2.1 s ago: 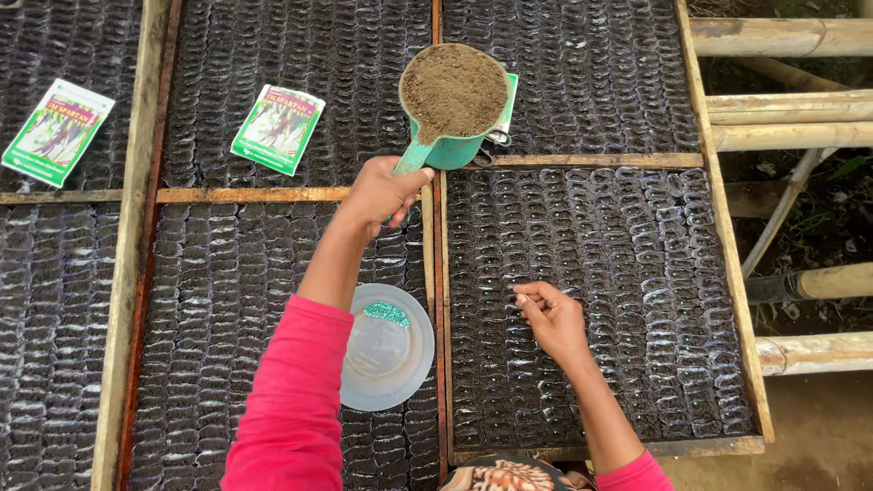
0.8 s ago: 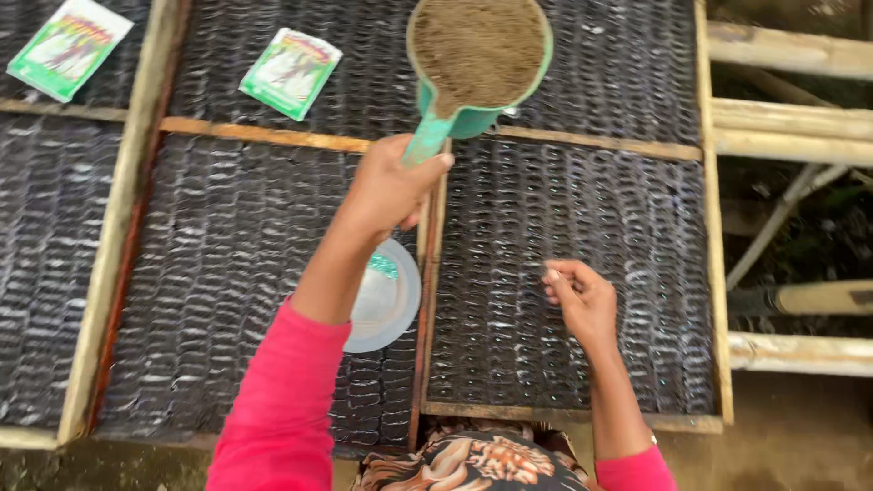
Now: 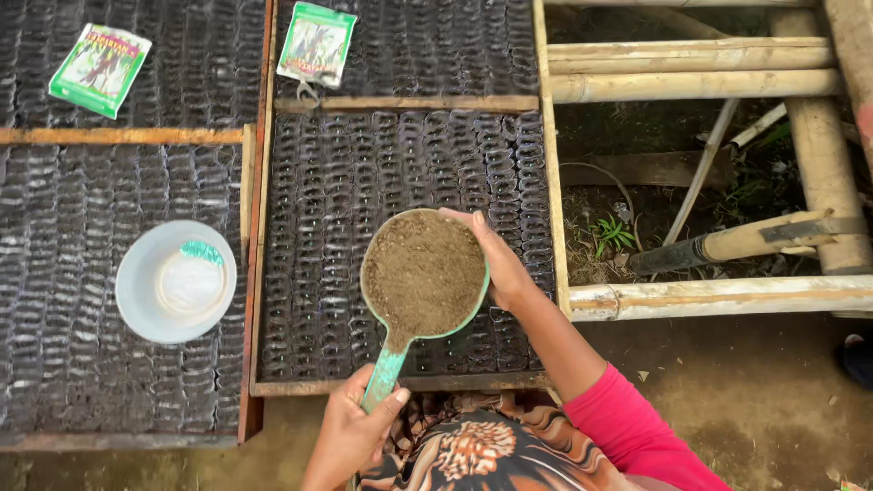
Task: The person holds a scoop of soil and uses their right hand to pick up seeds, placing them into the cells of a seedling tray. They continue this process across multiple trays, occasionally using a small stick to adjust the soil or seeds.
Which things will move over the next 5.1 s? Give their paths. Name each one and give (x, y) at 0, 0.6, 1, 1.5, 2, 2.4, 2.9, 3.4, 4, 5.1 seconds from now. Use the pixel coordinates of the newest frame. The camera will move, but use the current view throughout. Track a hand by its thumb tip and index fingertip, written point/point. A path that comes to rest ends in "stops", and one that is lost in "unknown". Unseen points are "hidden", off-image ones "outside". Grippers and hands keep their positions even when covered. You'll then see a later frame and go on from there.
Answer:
green plastic scoop of soil: (423, 278) (487, 363) (502, 465) (526, 476) (549, 462) (553, 466) (561, 467) (560, 466) (559, 478) (561, 467)
left hand: (406, 393)/(394, 399) outside outside outside outside outside outside outside outside outside
right hand: (476, 214)/(438, 213) (540, 289)/(493, 303) (534, 409)/(493, 393) outside/(543, 469) (569, 460)/(559, 465) (609, 297)/(583, 289) (590, 489)/(571, 473) (618, 259)/(590, 243) (586, 348)/(571, 366) (583, 463)/(578, 468)

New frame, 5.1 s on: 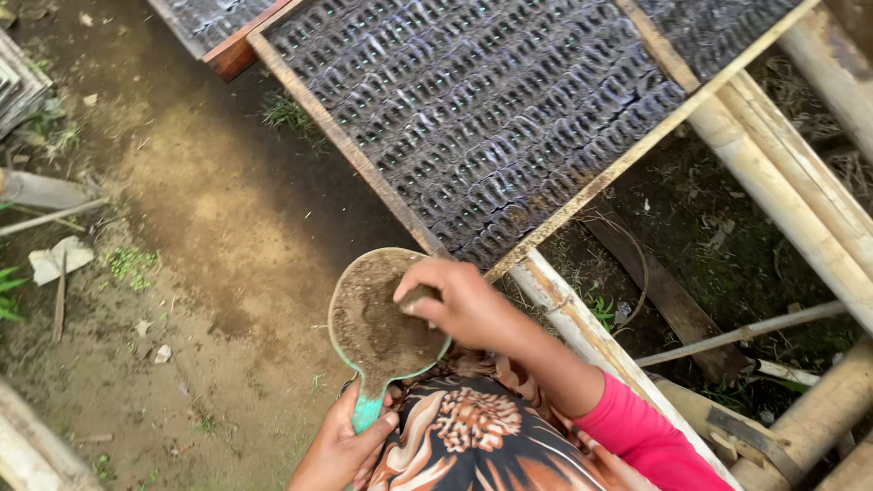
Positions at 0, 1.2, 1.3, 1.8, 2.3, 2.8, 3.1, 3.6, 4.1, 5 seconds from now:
green plastic scoop of soil: (389, 319) (352, 300) (353, 302) (357, 296) (347, 293) (347, 306) (371, 306) (374, 312) (385, 317) (384, 304)
left hand: (397, 414)/(392, 410) (356, 410)/(353, 395) (354, 412)/(353, 395) (346, 394)/(345, 378) (357, 386)/(351, 376) (374, 397)/(369, 381) (407, 395)/(400, 387) (402, 404)/(394, 397) (407, 416)/(398, 406) (399, 417)/(393, 391)
right hand: (406, 305)/(399, 302) (671, 119)/(653, 106) (638, 142)/(628, 125) (360, 319)/(366, 284) (575, 176)/(552, 168) (663, 98)/(659, 90) (533, 188)/(522, 184) (551, 173)/(524, 154) (387, 349)/(374, 294) (571, 144)/(555, 138)

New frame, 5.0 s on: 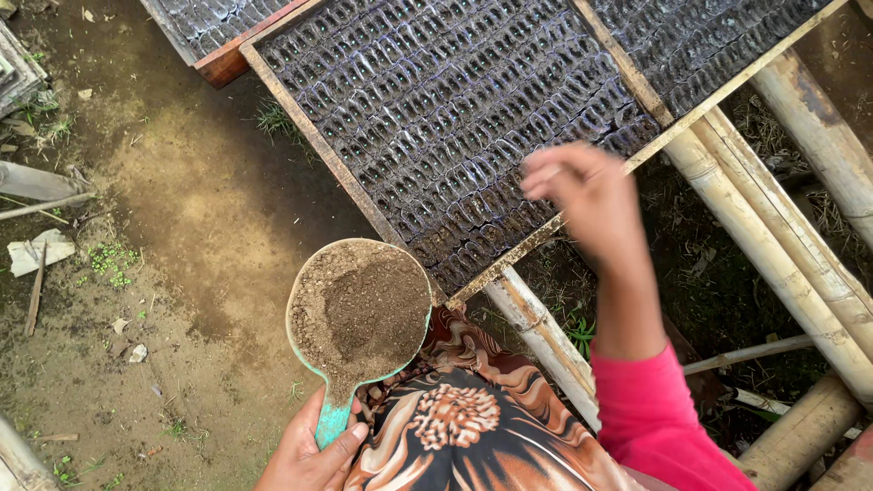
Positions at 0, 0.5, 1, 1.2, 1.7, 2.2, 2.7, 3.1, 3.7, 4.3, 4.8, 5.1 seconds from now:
green plastic scoop of soil: (357, 316) (367, 304) (350, 305) (342, 311) (340, 313) (344, 320) (357, 321) (343, 312) (332, 319) (335, 313) (345, 310) (342, 307)
left hand: (364, 430)/(360, 404) (366, 418)/(365, 392) (355, 422)/(349, 392) (352, 425)/(345, 402) (350, 423)/(345, 403) (354, 431)/(347, 395) (360, 428)/(356, 409) (353, 416)/(347, 400) (352, 420)/(344, 406) (358, 412)/(349, 407) stops
right hand: (540, 172)/(525, 165) (392, 305)/(377, 296) (616, 117)/(608, 102) (663, 69)/(654, 64) (528, 192)/(509, 181) (508, 197)/(492, 189) (345, 361)/(331, 304) (439, 226)/(427, 226) (625, 67)/(620, 56) (476, 179)/(459, 164) (339, 335)/(333, 305) (416, 223)/(402, 220)

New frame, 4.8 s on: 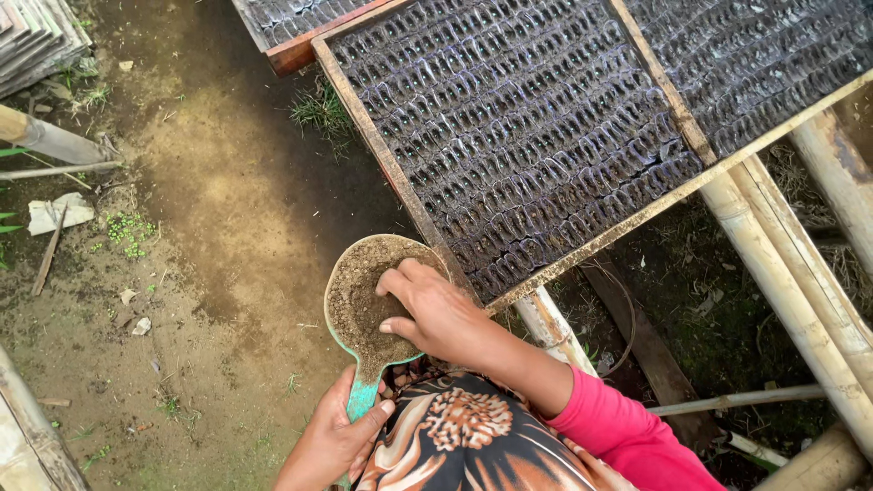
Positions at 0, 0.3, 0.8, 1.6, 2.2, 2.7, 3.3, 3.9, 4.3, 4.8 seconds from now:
green plastic scoop of soil: (386, 304) (383, 301) (386, 298) (376, 282) (438, 219) (439, 221) (378, 237) (361, 265) (357, 265) (352, 270)
left hand: (393, 404)/(384, 393) (389, 402)/(380, 393) (389, 403)/(381, 391) (362, 390)/(357, 378) (414, 326)/(409, 318) (418, 321)/(415, 301) (376, 346)/(371, 329) (366, 363)/(359, 343) (362, 360)/(351, 349) (353, 365)/(343, 355)
right hand: (385, 328)/(383, 297) (471, 227)/(457, 223) (540, 189)/(525, 181) (605, 156)/(593, 137) (438, 244)/(438, 214) (624, 134)/(611, 122) (659, 109)/(651, 100) (361, 285)/(357, 243) (399, 225)/(389, 223) (496, 189)/(470, 172)

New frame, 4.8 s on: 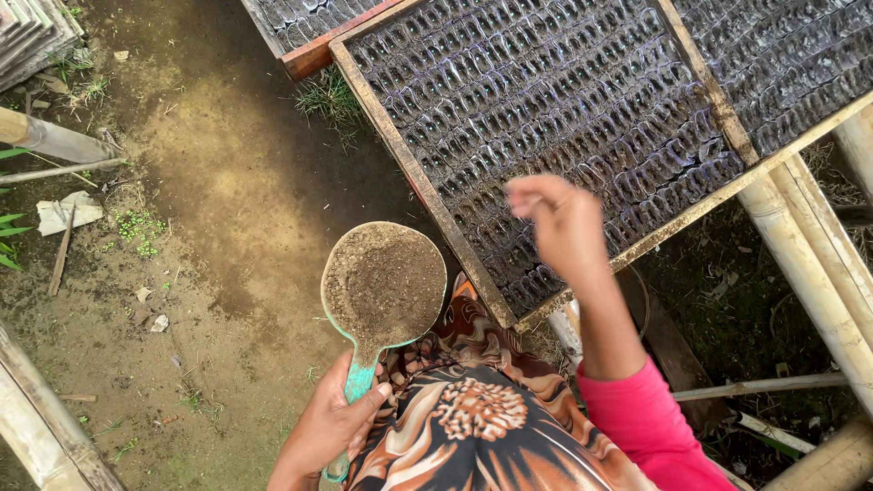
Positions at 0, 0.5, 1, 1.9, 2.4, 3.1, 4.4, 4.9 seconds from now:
green plastic scoop of soil: (383, 289) (395, 294) (407, 295) (410, 288) (401, 281) (381, 284) (380, 279) (378, 276)
left hand: (390, 389)/(379, 378) (403, 391)/(392, 380) (412, 392)/(400, 383) (413, 391)/(404, 380) (402, 382)/(396, 366) (395, 384)/(386, 367) (367, 351)/(385, 354) (397, 369)/(391, 360)
right hand: (534, 205)/(508, 189) (431, 273)/(422, 266) (415, 297)/(411, 268) (466, 253)/(451, 244) (506, 215)/(492, 210) (700, 64)/(698, 52) (662, 97)/(657, 81) (684, 74)/(682, 60)

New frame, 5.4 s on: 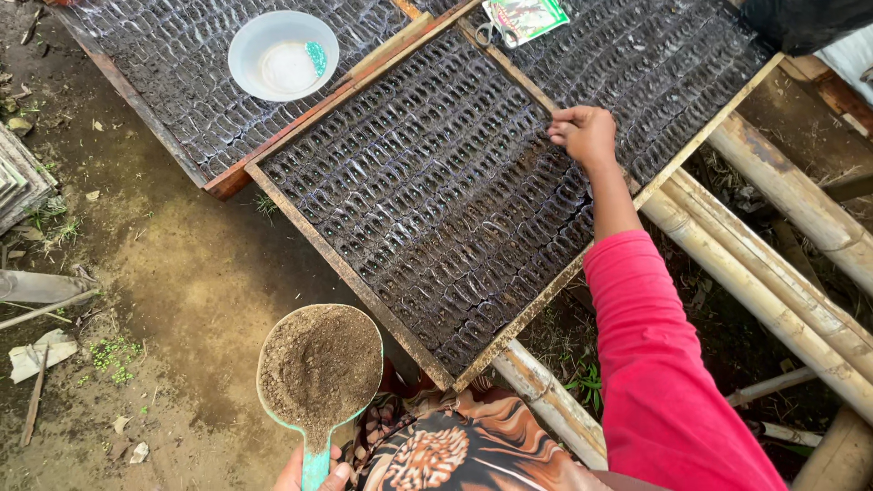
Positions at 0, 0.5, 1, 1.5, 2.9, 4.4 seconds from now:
green plastic scoop of soil: (321, 371) (318, 375) (324, 376) (321, 361) (294, 323) (304, 307)
left hand: (346, 467)/(338, 457) (347, 466)/(340, 456) (350, 461)/(338, 457) (336, 449)/(325, 442) (289, 415)/(288, 401) (289, 400)/(291, 380)
right hand: (554, 131)/(547, 122) (532, 162)/(519, 152) (345, 375)/(333, 351) (344, 319)/(336, 318) (406, 223)/(394, 218) (291, 313)/(286, 298)

